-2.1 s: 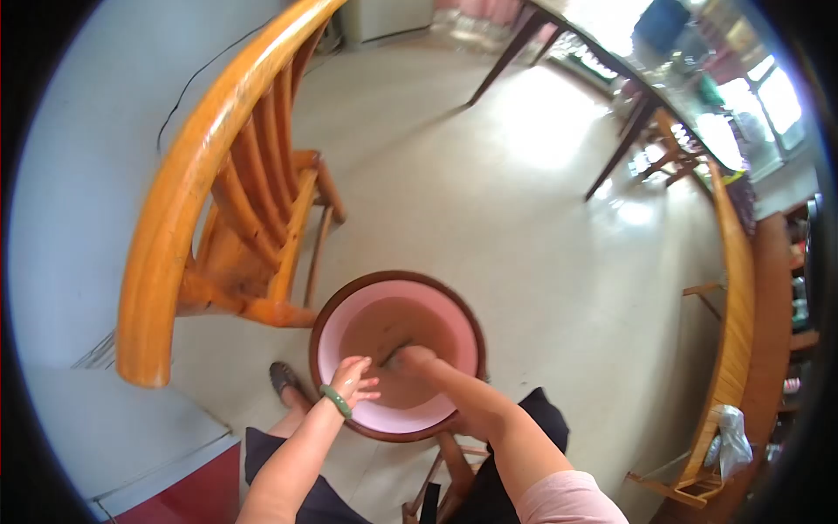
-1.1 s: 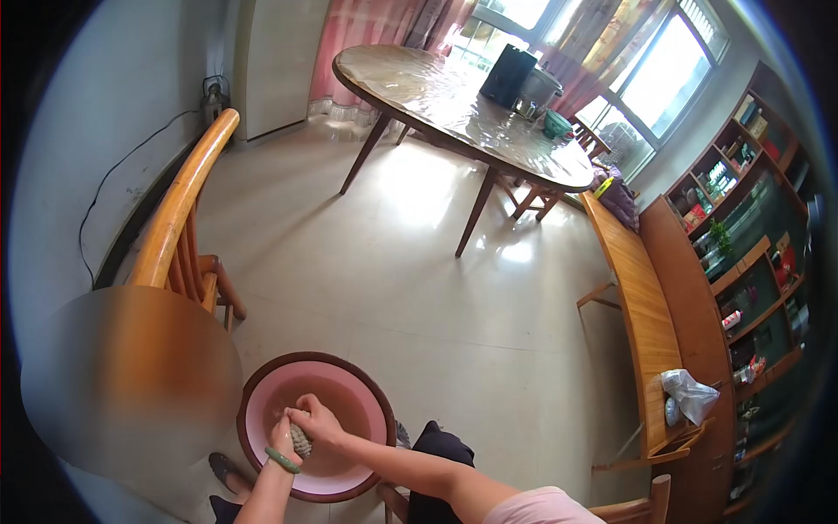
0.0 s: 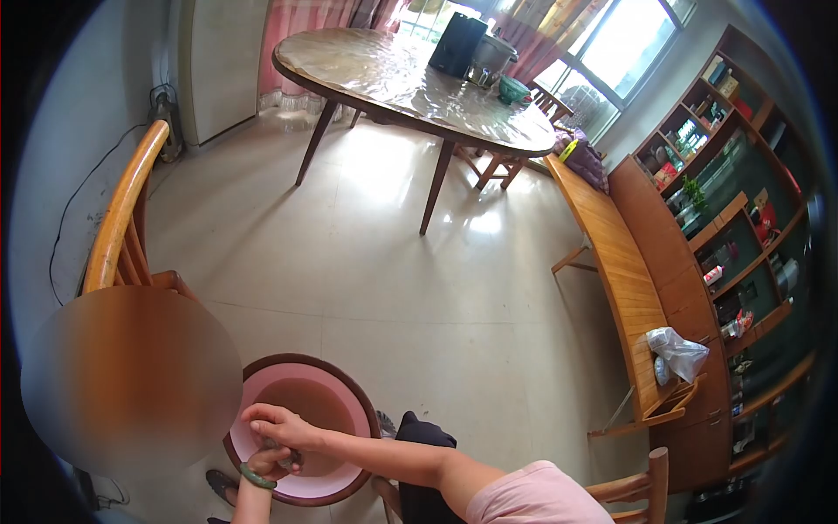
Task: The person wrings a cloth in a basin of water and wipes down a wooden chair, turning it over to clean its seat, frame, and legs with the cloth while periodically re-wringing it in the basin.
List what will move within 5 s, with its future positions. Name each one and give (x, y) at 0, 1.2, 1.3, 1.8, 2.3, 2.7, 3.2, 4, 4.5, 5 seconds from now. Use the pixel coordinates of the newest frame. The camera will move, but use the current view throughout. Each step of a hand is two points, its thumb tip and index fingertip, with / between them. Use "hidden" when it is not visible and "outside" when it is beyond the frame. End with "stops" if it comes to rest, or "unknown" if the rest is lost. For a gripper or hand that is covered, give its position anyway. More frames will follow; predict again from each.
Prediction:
grey cleaning cloth: (281, 453) (271, 429) (268, 437) (241, 468) (170, 495) (154, 456) (119, 416) (170, 422) stops
orange wooden slat-back chair: (128, 255) (128, 255) (128, 255) (128, 255) (128, 255) (127, 387) (149, 357) (135, 378) stops
left hand: (284, 454)/(292, 446) (291, 443)/(258, 421) (276, 445)/(260, 426) (233, 463)/(234, 458) (150, 478)/(149, 471) (134, 450)/(141, 449) (123, 413)/(113, 401) (185, 421)/(170, 406) (186, 399)/(176, 393) (196, 428)/(181, 410)
right hand: (254, 427)/(246, 421) (268, 412)/(271, 416) (274, 432)/(272, 429) (251, 470)/(250, 463) (178, 503)/(165, 498) unknown

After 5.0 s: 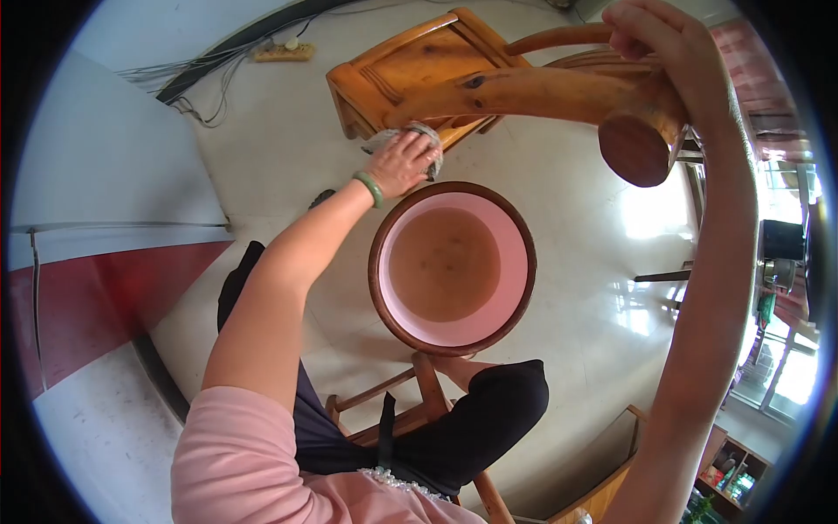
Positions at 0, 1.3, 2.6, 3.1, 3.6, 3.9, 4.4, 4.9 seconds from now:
grey cleaning cloth: (412, 144) (343, 101) (377, 146) (382, 149) (331, 88) (330, 113) (366, 138) (368, 146)
orange wooden slat-back chair: (474, 89) (461, 90) (457, 91) (454, 87) (460, 86) (460, 87) (452, 91) (456, 93)
left hand: (424, 175)/(443, 152) (331, 95)/(336, 88) (396, 137)/(383, 130) (389, 140)/(394, 142) (330, 85)/(340, 84) (327, 93)/(332, 98) (384, 145)/(375, 134) (389, 170)/(403, 151)
right hand: (621, 13)/(619, 30) (669, 70)/(656, 27) (662, 73)/(647, 22) (651, 35)/outside (657, 44)/(647, 1) (667, 53)/(667, 17) (650, 46)/(652, 4) (657, 21)/(642, 9)

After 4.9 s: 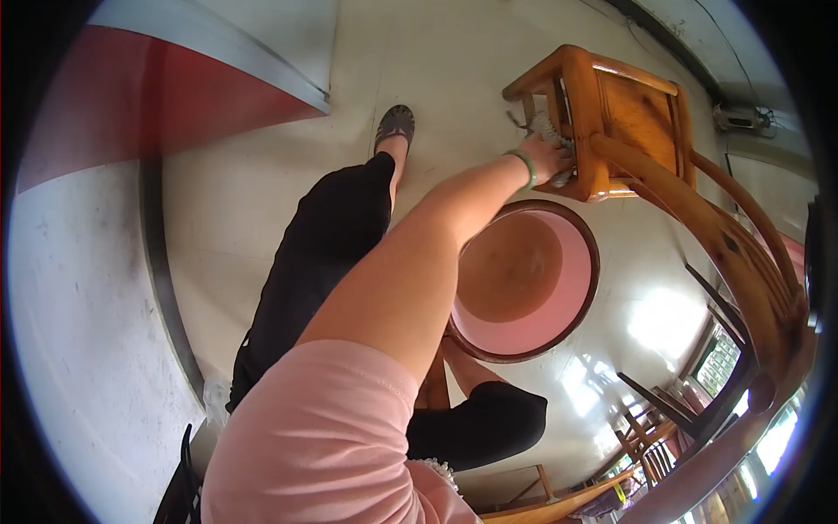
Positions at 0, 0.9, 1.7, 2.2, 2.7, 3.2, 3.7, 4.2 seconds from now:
grey cleaning cloth: (547, 135) (543, 71) (544, 145) (521, 147) (529, 89) outside (542, 75) (539, 7)
orange wooden slat-back chair: (639, 155) (641, 156) (645, 165) (648, 170) (652, 158) (631, 120) (680, 150) (674, 123)
left hand: (551, 172)/(573, 166) (537, 109)/(560, 95) (561, 178)/(569, 169) (511, 139)/(514, 131) (524, 72)/(516, 60) (484, 12)/(478, 3) (534, 74)/(531, 64) (539, 49)/(537, 36)

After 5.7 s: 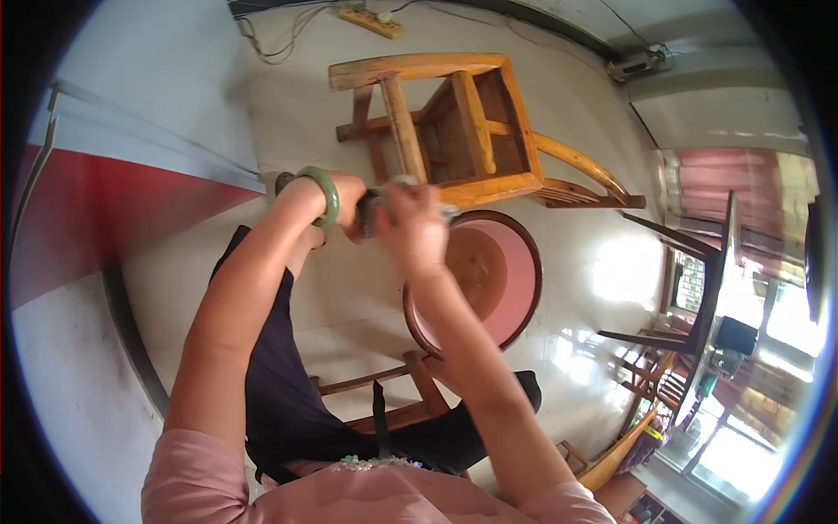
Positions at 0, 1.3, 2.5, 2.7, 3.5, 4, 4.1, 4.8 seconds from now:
grey cleaning cloth: (393, 203) (389, 143) (379, 88) (357, 202) (391, 75) (481, 49) (348, 68) (360, 70)
orange wooden slat-back chair: (487, 134) (475, 129) (449, 123) (438, 122) (478, 126) (464, 129) stops
left hand: (354, 243)/(350, 207) (383, 225)/(378, 206) (383, 220)/(379, 214) (379, 225)/(378, 221) (405, 226)/(399, 202) (401, 217)/(404, 210) (400, 219)/(402, 211) (402, 209)/(402, 206)
right hand: (384, 211)/(392, 189) (404, 158)/(398, 140) (371, 126)/(363, 111) (359, 175)/(357, 173) (407, 60)/(408, 60) (440, 50)/(439, 51) (353, 61)/(352, 64) (356, 112)/(354, 107)

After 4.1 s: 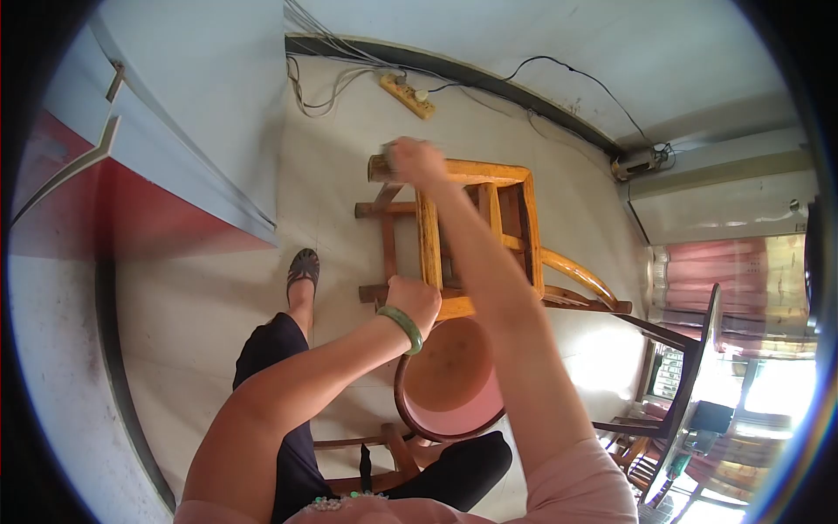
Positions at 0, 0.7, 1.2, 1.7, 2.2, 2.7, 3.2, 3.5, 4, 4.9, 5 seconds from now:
grey cleaning cloth: (392, 157) (403, 163) (474, 174) (359, 181) (454, 171) (395, 259) (389, 182) (371, 170) (481, 185) (522, 196) (517, 179)
left hand: (417, 314)/(419, 306) (420, 305)/(420, 302) (424, 303)/(426, 294) (433, 301)/(435, 294) (421, 309)/(420, 309) (433, 294)/(434, 287) (422, 312)/(422, 305) (439, 300)/(440, 290) (421, 312)/(421, 308) stops
right hand: (398, 152)/(395, 154) (392, 204)/(390, 198) (477, 181)/(485, 179) (372, 165)/(379, 165) (455, 168)/(471, 170) (402, 269)/(403, 255) (394, 195)/(399, 183) (363, 191)/(362, 180) (485, 201)/(489, 190) (539, 189)/(549, 185) (525, 190)/(534, 188)

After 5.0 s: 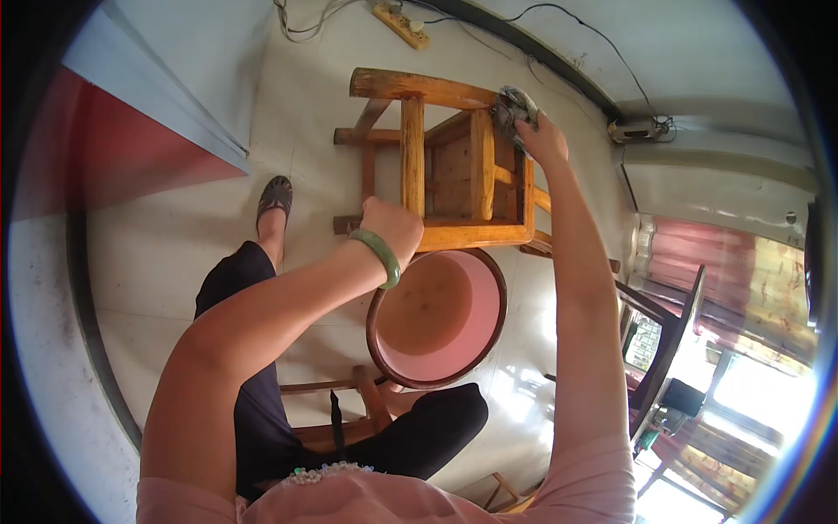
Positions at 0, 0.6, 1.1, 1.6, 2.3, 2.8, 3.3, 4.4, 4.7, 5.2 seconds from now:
grey cleaning cloth: (515, 113) (458, 229) (475, 236) (359, 248) (374, 251) (494, 243) (411, 207) (522, 180) (488, 160) (467, 156)
orange wooden slat-back chair: (481, 170) (479, 174) (479, 174) (479, 174) (479, 174) (479, 171) (481, 168) (495, 166) (495, 145) (465, 152)
left hand: (393, 241)/(397, 236) (358, 196)/(341, 190) (360, 174)/(344, 176) (384, 187)/(368, 186) (379, 222)/(382, 214) (379, 235)/(378, 209) (367, 251)/(354, 217) (521, 135)/(489, 145) (512, 144)/(474, 106) (439, 245)/(447, 209)
right hand: (522, 124)/(532, 124) (453, 252)/(465, 251) (481, 253)/(488, 228) (379, 275)/(379, 241) (377, 260)/(381, 244) (506, 244)/(510, 237) (389, 244)/(389, 220) (506, 197)/(522, 187) (471, 160)/(486, 157) (471, 149)/(475, 151)

